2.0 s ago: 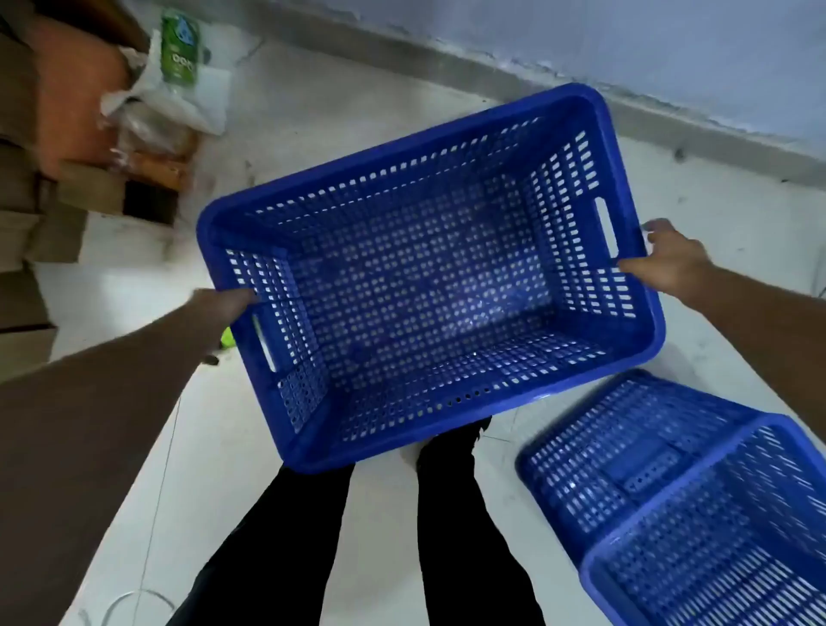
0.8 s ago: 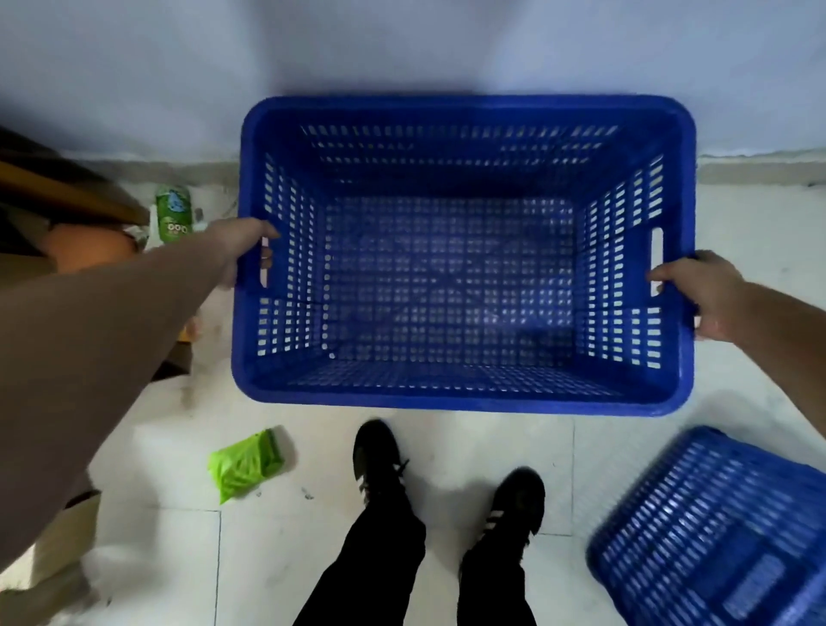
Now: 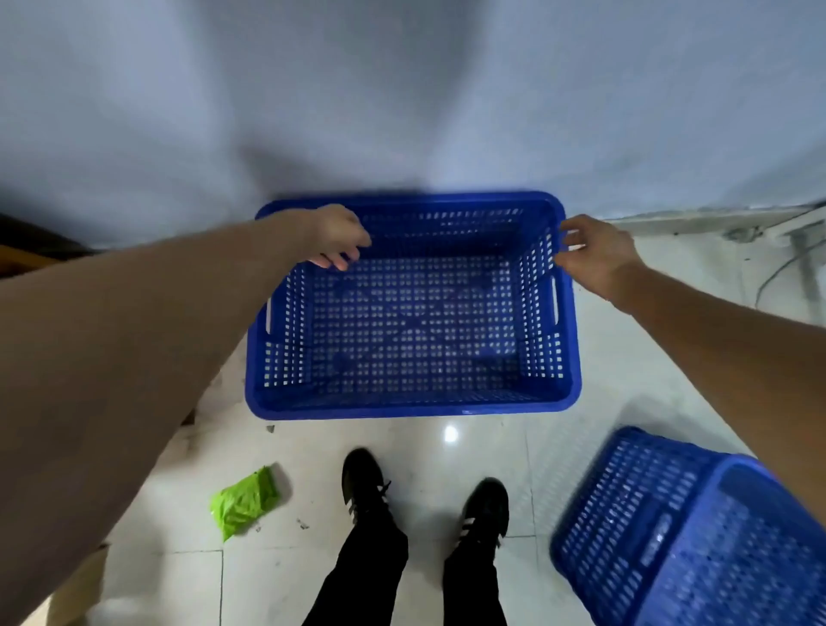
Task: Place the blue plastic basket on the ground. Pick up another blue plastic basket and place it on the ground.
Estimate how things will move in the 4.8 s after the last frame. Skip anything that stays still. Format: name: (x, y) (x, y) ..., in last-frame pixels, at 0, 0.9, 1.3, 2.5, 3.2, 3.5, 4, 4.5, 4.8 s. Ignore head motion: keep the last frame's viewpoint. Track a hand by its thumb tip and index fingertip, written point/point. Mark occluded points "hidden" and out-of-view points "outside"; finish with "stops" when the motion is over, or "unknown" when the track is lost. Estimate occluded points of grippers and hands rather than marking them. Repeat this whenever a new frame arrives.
blue plastic basket: (697, 542) (697, 542) (697, 542) (697, 542) (699, 555) (713, 576) outside outside outside
left hand: (368, 241)/(363, 243) outside outside (719, 531)/(690, 515) (680, 537)/(646, 512) (684, 543)/(658, 526) outside outside outside
right hand: (557, 254)/(556, 230) outside outside outside outside outside outside outside outside

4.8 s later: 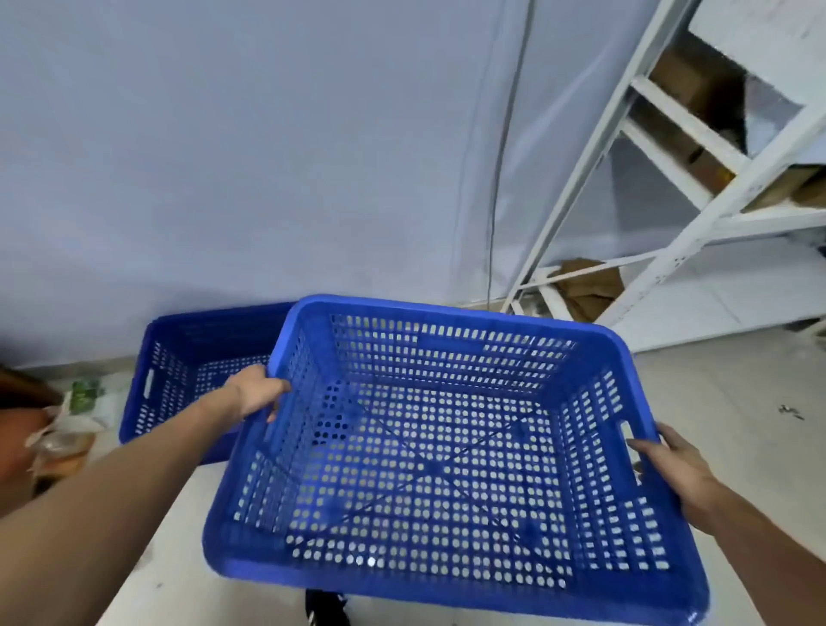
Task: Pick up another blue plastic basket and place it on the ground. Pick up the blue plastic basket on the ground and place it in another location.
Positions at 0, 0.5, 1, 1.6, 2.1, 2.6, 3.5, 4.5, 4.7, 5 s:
blue plastic basket: (449, 458) (281, 381) (231, 329) (226, 317) (236, 316) (228, 319) (254, 324) (254, 324) (254, 324) hidden
left hand: (286, 390)/(276, 403) (106, 346)/(103, 350) (75, 309)/(66, 319) (99, 305)/(93, 315) (113, 302)/(109, 309) (94, 316)/(94, 320) (145, 195)/(145, 204) (550, 340)/(537, 340) (789, 548)/(753, 525) outside
right hand: (636, 447)/(639, 434) (441, 336)/(448, 325) (366, 290)/(367, 285) (341, 295)/(344, 296) (348, 294)/(353, 295) (344, 302)/(349, 298) (319, 211)/(322, 211) outside outside unknown

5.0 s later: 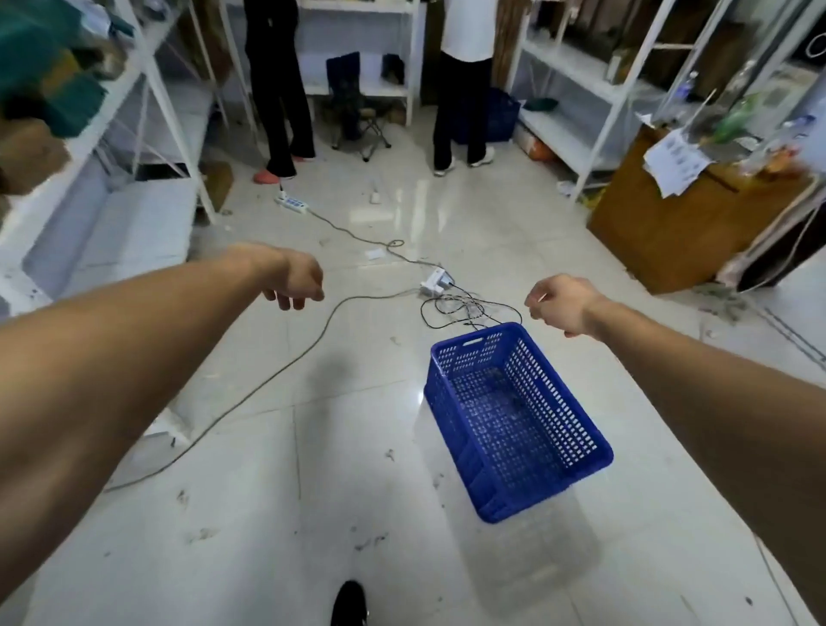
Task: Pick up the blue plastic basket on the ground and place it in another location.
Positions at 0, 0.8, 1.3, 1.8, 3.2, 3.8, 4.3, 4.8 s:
blue plastic basket: (512, 419) (512, 419) (512, 419) (512, 419) (566, 328) (520, 281) (357, 341) outside
left hand: (320, 295)/(313, 301) (493, 243)/(483, 248) (524, 274)/(518, 277) (487, 330)/(479, 326) (513, 243)/(505, 251) (425, 228)/(422, 241) (183, 377)/(188, 398) unknown
right hand: (536, 304)/(527, 306) (622, 288)/(612, 292) (625, 334)/(618, 337) (583, 457)/(588, 463) (678, 353)/(681, 360) (623, 236)/(625, 250) unknown

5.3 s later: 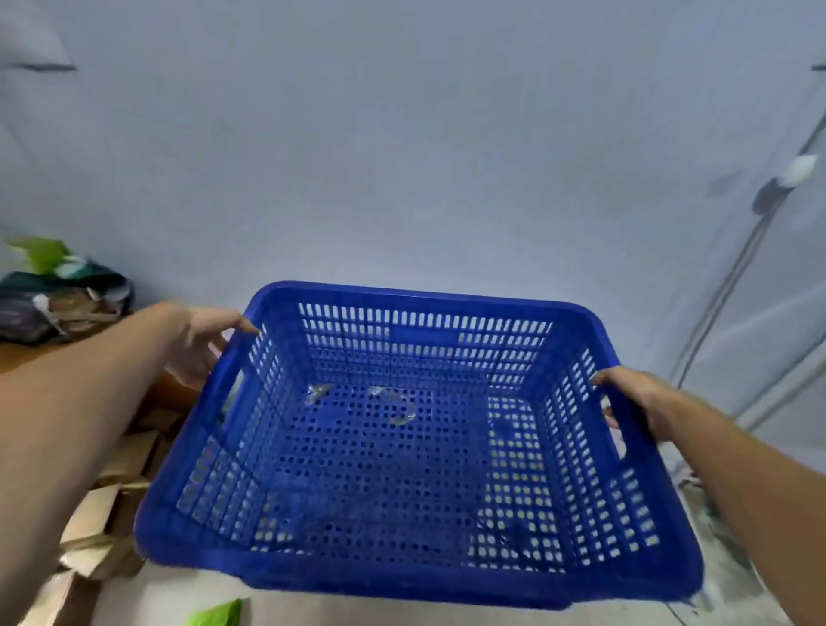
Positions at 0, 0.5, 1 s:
blue plastic basket: (419, 445) (364, 385) (365, 370)
left hand: (257, 340)/(242, 369) (257, 303)/(243, 324) (266, 292)/(250, 311)
right hand: (593, 390)/(602, 400) (495, 351)/(504, 364) (483, 334)/(491, 342)

